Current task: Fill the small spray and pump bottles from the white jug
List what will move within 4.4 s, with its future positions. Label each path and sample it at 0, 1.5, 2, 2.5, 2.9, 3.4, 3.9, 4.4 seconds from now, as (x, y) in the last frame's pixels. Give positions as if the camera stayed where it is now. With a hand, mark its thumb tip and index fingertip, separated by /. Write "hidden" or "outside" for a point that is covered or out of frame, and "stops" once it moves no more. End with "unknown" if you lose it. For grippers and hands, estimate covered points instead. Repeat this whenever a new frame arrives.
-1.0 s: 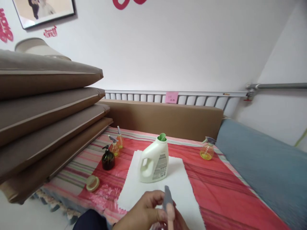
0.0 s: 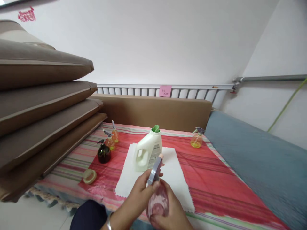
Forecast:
white detergent jug with green spout: (150, 150) (150, 150) (151, 152) (149, 159) (155, 167) (157, 165) stops
clear pink bottle: (158, 204) hidden hidden (206, 179) (200, 151) (200, 148) (200, 146) (200, 143)
grey spray head with pink trigger: (155, 171) (125, 147) (134, 148) (131, 151) (139, 157) (143, 155) stops
left hand: (161, 182)/(162, 174) (132, 146)/(133, 144) (142, 148)/(141, 143) (142, 152)/(144, 147) (150, 163)/(152, 154) (150, 162)/(155, 153) (153, 163)/(156, 151) (153, 163)/(156, 150)

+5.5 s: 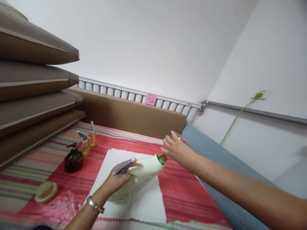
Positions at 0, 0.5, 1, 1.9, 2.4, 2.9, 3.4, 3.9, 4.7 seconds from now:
white detergent jug with green spout: (138, 176) (132, 176) (134, 157) stops
clear pink bottle: (175, 146) (171, 157) (163, 179) (146, 188) (148, 190) (148, 196) (150, 193) (152, 196) (151, 194)
grey spray head with pink trigger: (124, 167) (109, 168) (116, 153) (114, 151) (138, 167) (150, 171) (152, 166) (155, 164) (153, 167)
left hand: (134, 174)/(137, 161) (124, 169)/(126, 161) (126, 152)/(123, 146) (130, 152)/(126, 141) (150, 174)/(143, 156) (162, 184)/(159, 170) (156, 175)/(155, 171) (155, 173)/(155, 167) (159, 173)/(156, 167)
right hand: (173, 154)/(163, 150) (172, 165)/(168, 146) (162, 184)/(167, 168) (148, 200)/(147, 177) (149, 204)/(148, 177) (148, 210)/(148, 180) (150, 205)/(150, 178) (153, 205)/(151, 177) (151, 202)/(151, 175)

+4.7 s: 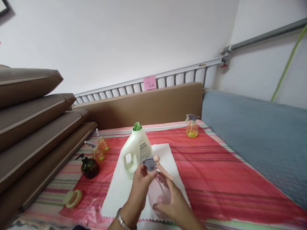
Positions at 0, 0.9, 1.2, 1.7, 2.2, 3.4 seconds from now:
clear pink bottle: (159, 194) (161, 195) (162, 200) (158, 208) (127, 191) (124, 209)
grey spray head with pink trigger: (150, 164) (149, 160) (150, 160) (141, 165) (94, 165) (77, 176)
left hand: (158, 170)/(156, 162) (157, 168)/(156, 161) (155, 169)/(157, 166) (149, 174)/(151, 170) (104, 168)/(103, 166) (88, 183)/(87, 175)
right hand: (160, 204)/(157, 171) (159, 204)/(158, 172) (162, 209)/(158, 173) (170, 205)/(150, 178) (137, 192)/(139, 177) (137, 191)/(128, 190)

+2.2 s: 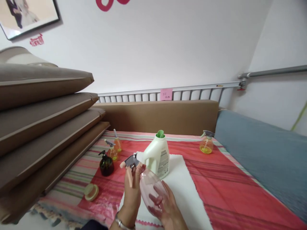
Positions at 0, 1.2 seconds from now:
clear pink bottle: (153, 192) (158, 206)
grey spray head with pink trigger: (131, 162) (126, 168)
left hand: (141, 166)/(138, 164) (138, 175)/(133, 169)
right hand: (167, 194)/(162, 181) (173, 192)/(157, 191)

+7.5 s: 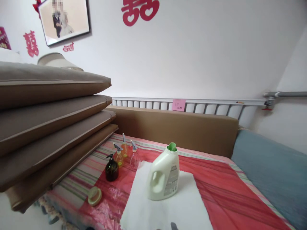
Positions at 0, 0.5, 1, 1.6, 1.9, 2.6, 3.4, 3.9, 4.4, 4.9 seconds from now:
white detergent jug with green spout: (165, 175) (165, 175) (165, 175) (165, 175) (165, 175) (165, 175) (165, 175) (166, 175) (166, 180) (166, 189)
clear yellow-green bottle: hidden hidden outside outside outside outside outside outside outside (211, 164)
grey spray head with green trigger: hidden outside (170, 218) (166, 204) (159, 206) (165, 199) (137, 184) (143, 169) (152, 173) (150, 184)

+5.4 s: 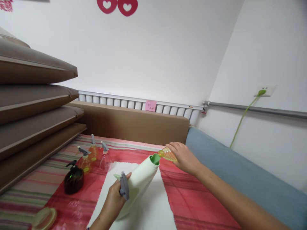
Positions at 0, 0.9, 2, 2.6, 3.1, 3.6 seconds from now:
white detergent jug with green spout: (136, 186) (137, 185) (137, 183) (135, 169) (137, 171) (138, 171)
clear yellow-green bottle: (170, 154) (168, 151) (166, 141) (171, 205) (156, 229) outside
grey spray head with green trigger: (124, 186) (125, 185) (124, 186) (119, 169) (121, 170) (108, 174)
left hand: (127, 192)/(130, 174) (128, 190)/(130, 172) (125, 194)/(130, 175) (127, 171)/(124, 159) (129, 171)/(126, 163) (125, 176)/(123, 163)
right hand: (176, 158)/(166, 146) (174, 151)/(162, 145) (161, 149)/(155, 147) (167, 208)/(170, 187) outside/(155, 209) outside/(138, 211)

